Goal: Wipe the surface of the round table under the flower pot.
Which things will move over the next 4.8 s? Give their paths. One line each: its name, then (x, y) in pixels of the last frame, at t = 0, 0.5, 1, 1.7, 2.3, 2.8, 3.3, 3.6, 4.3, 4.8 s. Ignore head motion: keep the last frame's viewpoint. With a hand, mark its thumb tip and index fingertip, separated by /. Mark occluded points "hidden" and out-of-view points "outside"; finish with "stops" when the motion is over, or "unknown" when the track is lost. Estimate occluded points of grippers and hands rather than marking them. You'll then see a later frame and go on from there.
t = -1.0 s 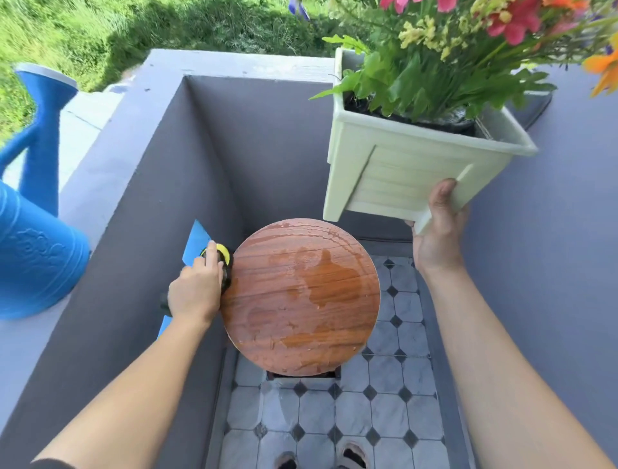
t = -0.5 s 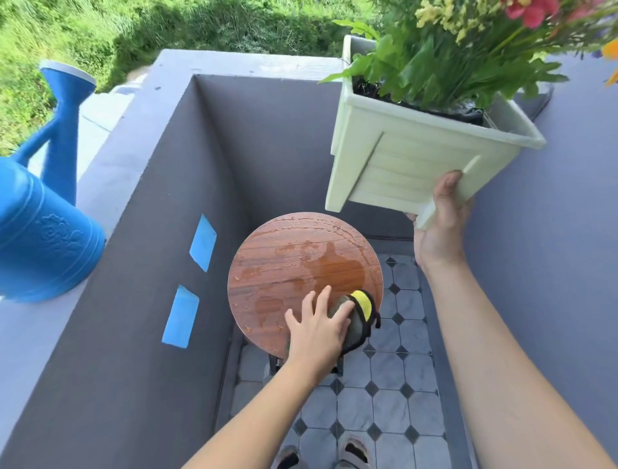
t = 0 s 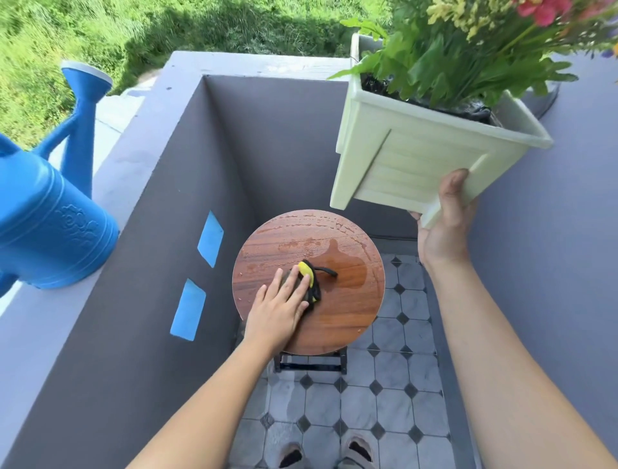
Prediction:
white pot with colorful flowers: (437, 111) (460, 102) (497, 101) (487, 95) (398, 147) (322, 210) (312, 229) (311, 234) (309, 246) (308, 250)
dark gray and yellow cloth: (297, 290) (211, 278) (374, 310) (291, 220) (232, 260) (221, 305) (237, 311) (238, 310) (237, 311) (234, 324)
left hand: (303, 302)/(300, 287) (220, 262)/(209, 247) (380, 325)/(392, 309) (301, 216)/(292, 200) (228, 258)/(223, 255) (224, 271)/(227, 266) (247, 274)/(235, 268) (250, 274)/(239, 270) (248, 278)/(236, 269) (243, 292)/(227, 284)
right hand: (450, 167)/(448, 153) (473, 159)/(466, 146) (517, 150)/(506, 146) (500, 138)/(487, 152) (405, 197)/(402, 196) (340, 258)/(341, 247) (329, 274)/(332, 260) (331, 273)/(332, 258) (328, 290)/(336, 281) (333, 314)/(354, 294)

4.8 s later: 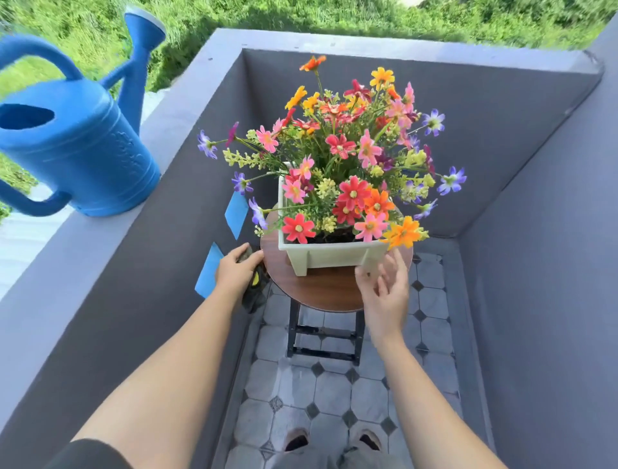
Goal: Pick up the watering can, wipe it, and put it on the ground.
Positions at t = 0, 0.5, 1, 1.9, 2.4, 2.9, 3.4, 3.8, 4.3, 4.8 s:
dark gray and yellow cloth: (254, 282) (153, 311) outside outside outside (11, 98) (4, 98) outside outside (358, 458)
blue watering can: (82, 145) (82, 145) (82, 145) (82, 145) (82, 145) (82, 145) (65, 174) (8, 288) outside (355, 459)
left hand: (265, 250)/(250, 244) (146, 285)/(141, 290) outside outside outside outside outside outside outside (379, 459)/(366, 457)
right hand: (357, 269)/(379, 254) (166, 280)/(164, 279) outside outside outside/(58, 18) (42, 91)/(116, 100) (38, 71)/(91, 93) outside/(38, 159) (228, 465)/(230, 413) (409, 461)/(403, 432)

